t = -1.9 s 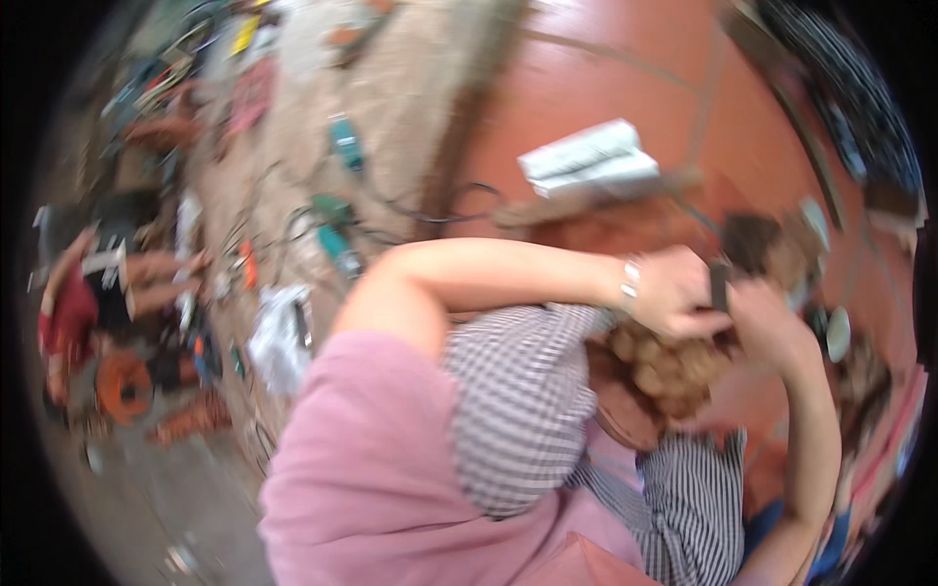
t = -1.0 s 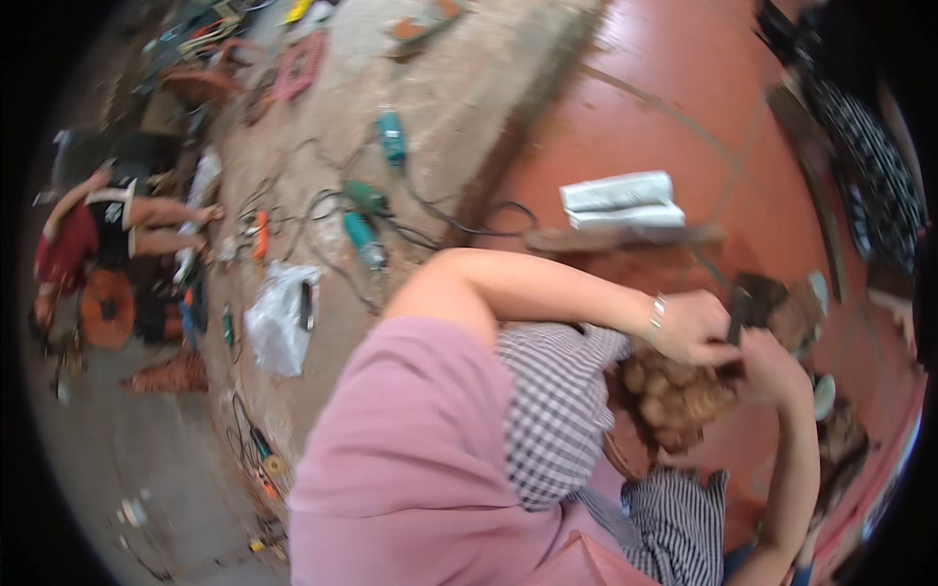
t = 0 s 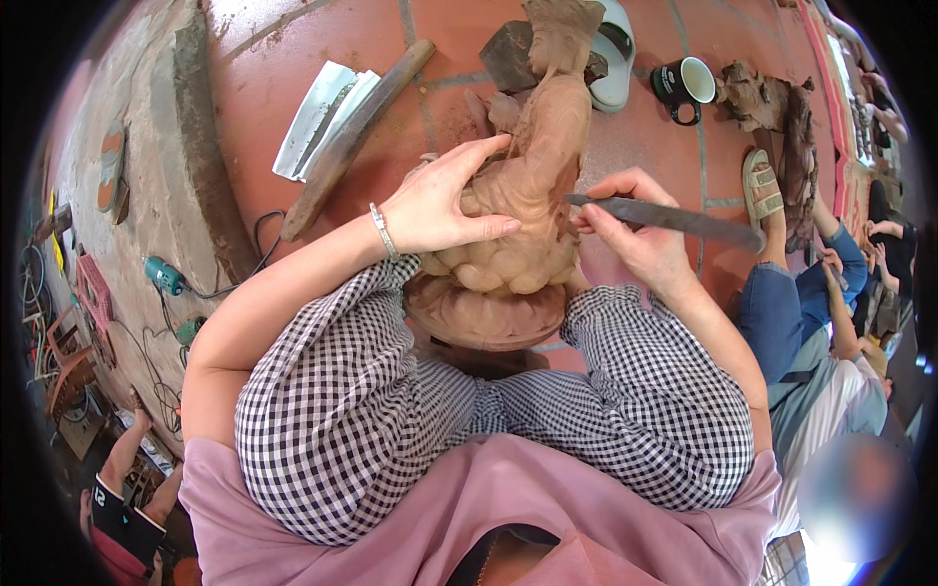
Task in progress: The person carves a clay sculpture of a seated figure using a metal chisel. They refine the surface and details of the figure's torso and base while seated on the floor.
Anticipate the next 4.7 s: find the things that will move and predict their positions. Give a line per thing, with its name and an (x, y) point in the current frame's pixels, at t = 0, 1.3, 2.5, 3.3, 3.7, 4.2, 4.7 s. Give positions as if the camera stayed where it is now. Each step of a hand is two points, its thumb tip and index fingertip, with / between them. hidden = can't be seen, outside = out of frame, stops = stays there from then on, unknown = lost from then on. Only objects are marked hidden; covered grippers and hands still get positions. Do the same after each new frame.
flat metal chisel: (663, 218) (651, 207) (659, 193) (662, 188) (649, 186) (657, 185) (665, 191)
left hand: (510, 224)/(502, 139) (531, 184)/(491, 144) (516, 181)/(488, 145) (527, 237)/(515, 126) (545, 234)/(505, 119) (543, 231)/(509, 126) (534, 223)/(513, 120)
right hand: (585, 210)/(590, 199) (587, 181)/(591, 176) (596, 171)/(594, 172) (592, 182)/(589, 183) (574, 185)/(581, 189) (584, 186)/(589, 191) (586, 189)/(588, 187)

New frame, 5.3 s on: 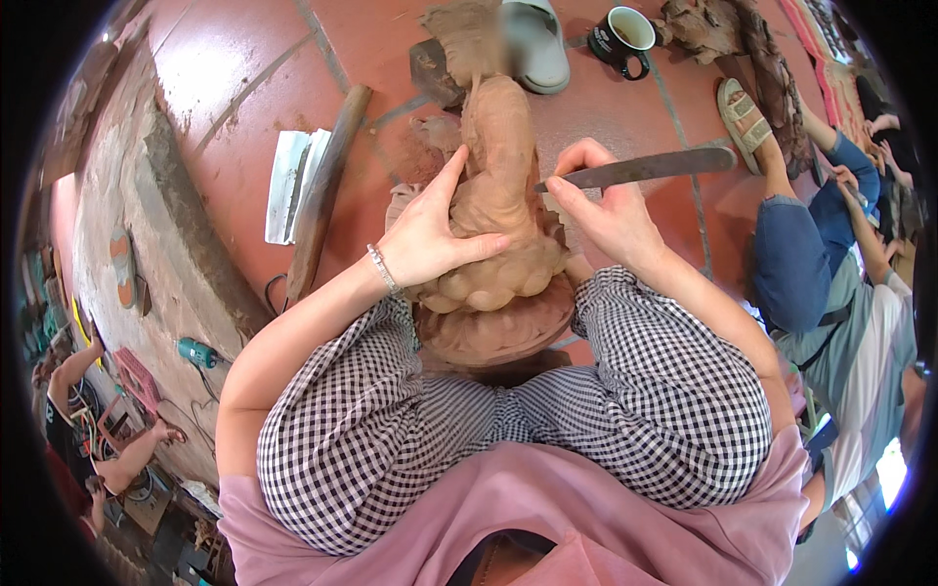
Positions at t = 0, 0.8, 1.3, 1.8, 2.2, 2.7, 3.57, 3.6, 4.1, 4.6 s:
flat metal chisel: (635, 170) (594, 212) (626, 221) (603, 212) (557, 198) (519, 189) (487, 200) (485, 201) (472, 183) (468, 174)
brown seated figure sculpture: (490, 205) (493, 206) (490, 209) (490, 212) (490, 207) (425, 179) hidden hidden hidden hidden
left hand: (505, 243)/(459, 149) (515, 244)/(469, 145) (516, 247)/(468, 149) (511, 246)/(464, 150) (482, 235)/(458, 144) (367, 196)/(356, 190) unknown
right hand: (542, 189)/(557, 182) (523, 214)/(531, 202) (546, 218)/(550, 208) (534, 217)/(531, 208) (519, 210)/(522, 200) (492, 209)/(504, 198) (442, 216)/(450, 202) (442, 216)/(449, 202) (426, 206)/(427, 197) (419, 197)/(419, 188)

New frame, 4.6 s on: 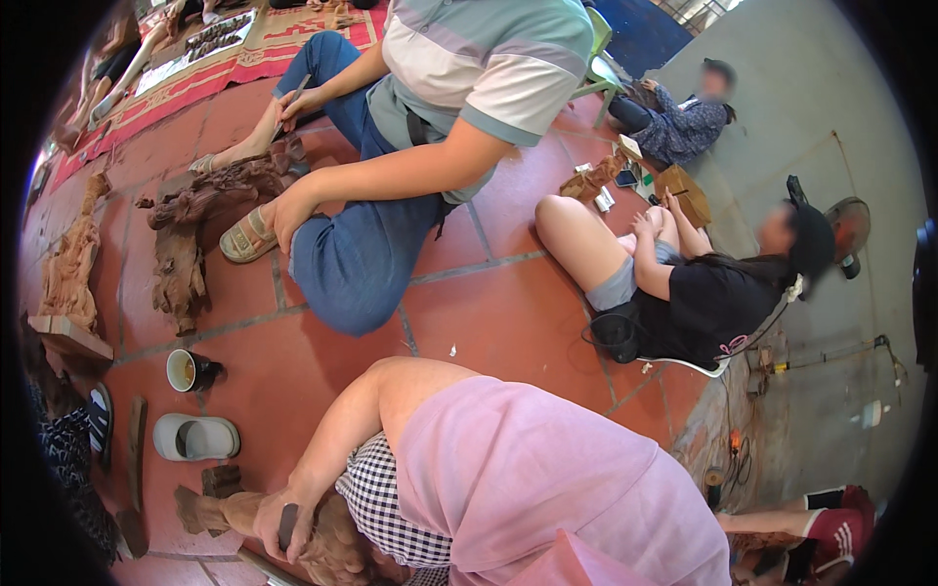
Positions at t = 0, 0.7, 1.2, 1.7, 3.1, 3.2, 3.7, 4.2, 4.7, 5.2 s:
flat metal chisel: (287, 526) (285, 525) (286, 524) (289, 524) (298, 520) (298, 519) (300, 517) (298, 509) (283, 501) (264, 445)
right hand: (299, 563)/(295, 558) (295, 571)/(292, 567) (300, 571)/(297, 567) (305, 574)/(302, 570) (302, 559)/(298, 554) (301, 556)/(298, 552) (302, 557)/(298, 552) (295, 550)/(293, 548) (283, 527)/(289, 530) (248, 465)/(249, 472)

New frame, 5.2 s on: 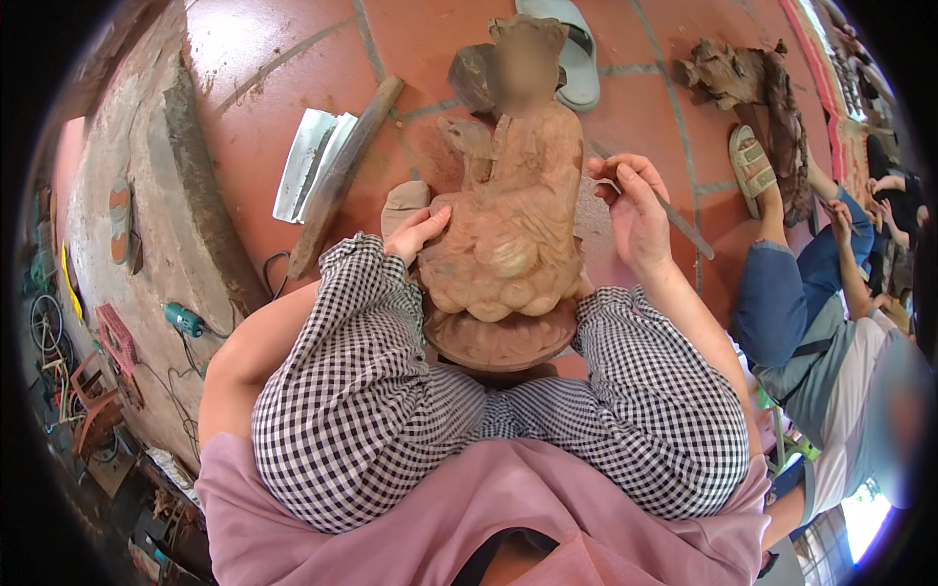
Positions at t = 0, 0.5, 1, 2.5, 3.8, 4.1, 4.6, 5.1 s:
flat metal chisel: (663, 209) (655, 217) (641, 185) (506, 149) (520, 117) (522, 126) (535, 131) (510, 113)
right hand: (626, 169)/(610, 162) (622, 183)/(604, 178) (583, 216)/(574, 202) (550, 200)/(541, 183) (532, 192)/(536, 174) (548, 203)/(542, 178) (540, 201)/(545, 176) (520, 181)/(542, 168)

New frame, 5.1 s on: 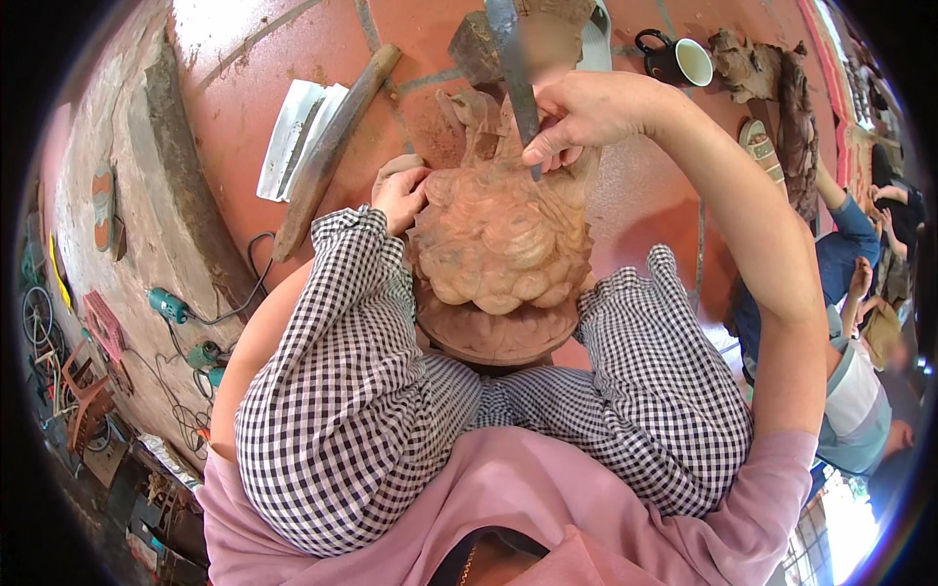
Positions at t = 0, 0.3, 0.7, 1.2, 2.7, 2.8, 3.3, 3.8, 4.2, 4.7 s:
flat metal chisel: (519, 88) (530, 96) (500, 90) (531, 83) (520, 82) (532, 90) (511, 96) (502, 81) (507, 86) (496, 97)
brown seated figure sculpture: (507, 202) (506, 202) (509, 201) (541, 174) (504, 201) stops
left hand: (431, 181)/(434, 176) (430, 180)/(433, 177) (433, 180)/(437, 174) (462, 169)/(457, 164) (427, 181)/(433, 176) stops
right hand: (527, 162)/(550, 149) (535, 177)/(553, 154) (513, 166)/(554, 145) (550, 155)/(567, 148) (541, 180)/(528, 149) (552, 189)/(538, 160) (547, 179)/(526, 149) (507, 168)/(523, 154) (515, 170)/(524, 158) (534, 174)/(534, 155)

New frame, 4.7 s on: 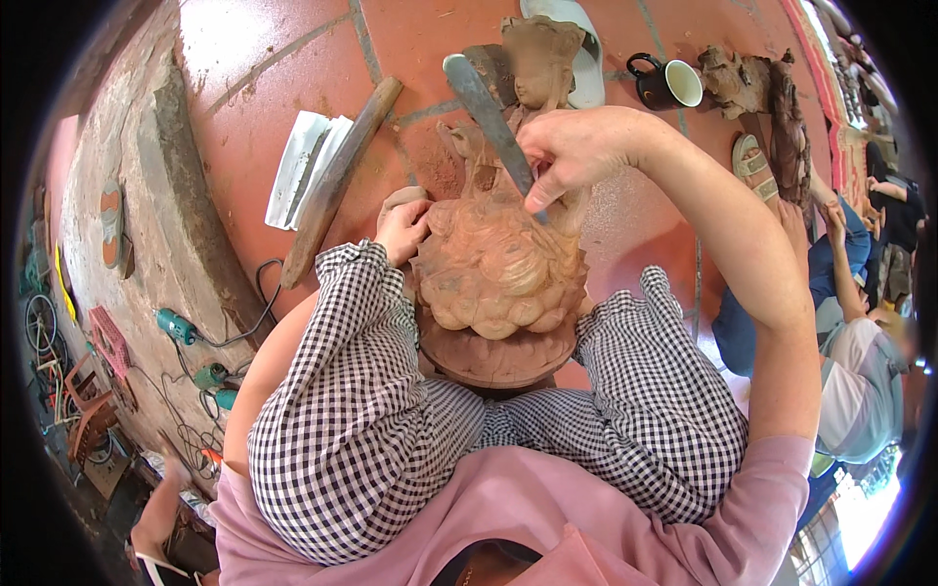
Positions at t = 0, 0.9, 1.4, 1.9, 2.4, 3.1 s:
flat metal chisel: (498, 135) (680, 125) (660, 235) (642, 243) (624, 254) (617, 245)
left hand: (432, 213)/(436, 208) (438, 214)/(445, 215) (435, 215)/(431, 216) (439, 185)/(436, 211) (438, 200)/(457, 215) (415, 234)/(426, 245)
right hand: (534, 206)/(534, 188) (617, 138)/(629, 139) (611, 199)/(604, 206) (600, 206)/(595, 223) (590, 207)/(583, 225) (577, 206)/(570, 221)

